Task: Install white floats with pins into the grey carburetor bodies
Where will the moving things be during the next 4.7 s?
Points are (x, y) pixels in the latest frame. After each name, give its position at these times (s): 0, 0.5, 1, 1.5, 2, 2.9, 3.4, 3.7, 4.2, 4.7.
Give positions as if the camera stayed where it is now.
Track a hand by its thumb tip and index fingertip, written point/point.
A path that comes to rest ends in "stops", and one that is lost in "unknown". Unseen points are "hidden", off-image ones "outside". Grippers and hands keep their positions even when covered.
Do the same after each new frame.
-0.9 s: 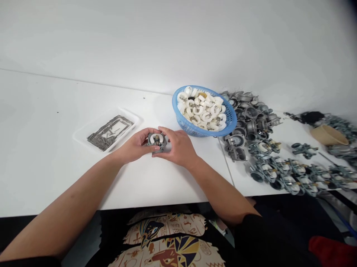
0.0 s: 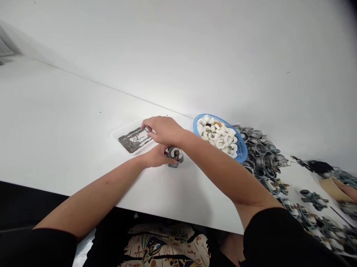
thin metal pin: hidden hidden hidden (187, 135) (192, 158) (183, 158) stops
right hand: (150, 133)/(143, 130) (149, 139)/(144, 139) (153, 133)/(145, 133) (189, 137)/(189, 140) (195, 161)/(193, 165) (187, 159)/(185, 160) (187, 161)/(182, 160) (186, 160)/(181, 158) stops

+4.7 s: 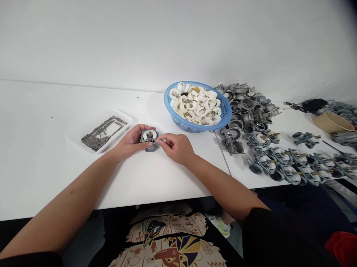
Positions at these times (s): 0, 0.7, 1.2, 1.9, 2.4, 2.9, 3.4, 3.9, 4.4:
left hand: (153, 143)/(153, 130) (153, 144)/(154, 131) (153, 144)/(153, 131) (152, 142)/(152, 130) (152, 142)/(152, 130) (151, 142)/(151, 131) (148, 140)/(152, 129) (146, 141)/(151, 130) (150, 149)/(151, 132)
right hand: (158, 141)/(157, 143) (159, 143)/(159, 140) (158, 142)/(157, 144) (155, 140)/(156, 142) (155, 141)/(155, 141) (156, 140)/(155, 140) (157, 140)/(157, 140) (157, 140)/(159, 140) (150, 157)/(155, 128)

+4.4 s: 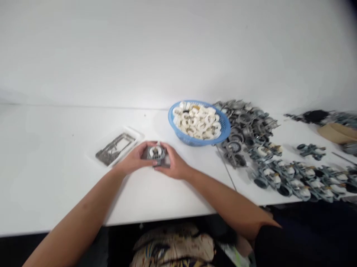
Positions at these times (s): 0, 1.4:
grey carburetor body with white float: (156, 154) (161, 160)
right hand: (155, 173)/(160, 145) (158, 179)/(162, 158)

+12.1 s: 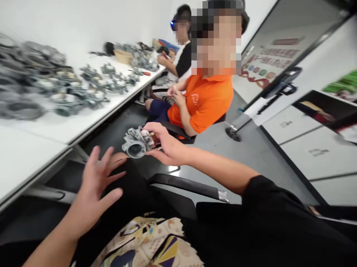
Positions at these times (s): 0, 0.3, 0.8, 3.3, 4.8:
grey carburetor body with white float: (138, 142) (65, 187) (48, 198) (126, 181) (116, 122)
left hand: (120, 181)/(105, 146) (56, 205)/(59, 157) (22, 218)/(52, 166) (131, 170)/(144, 164) (91, 210)/(101, 204)
right hand: (149, 151)/(145, 128) (88, 197)/(46, 167) (70, 209)/(25, 193) (125, 204)/(108, 175) (123, 128)/(109, 119)

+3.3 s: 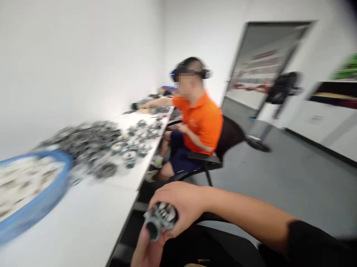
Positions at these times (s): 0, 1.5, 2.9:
grey carburetor body with white float: (160, 220) (142, 164) (136, 165)
left hand: (162, 208)/(171, 200) (125, 265)/(134, 256) outside/(134, 263)
right hand: (165, 245)/(147, 215) (148, 167)/(137, 162) (142, 168)/(132, 160)

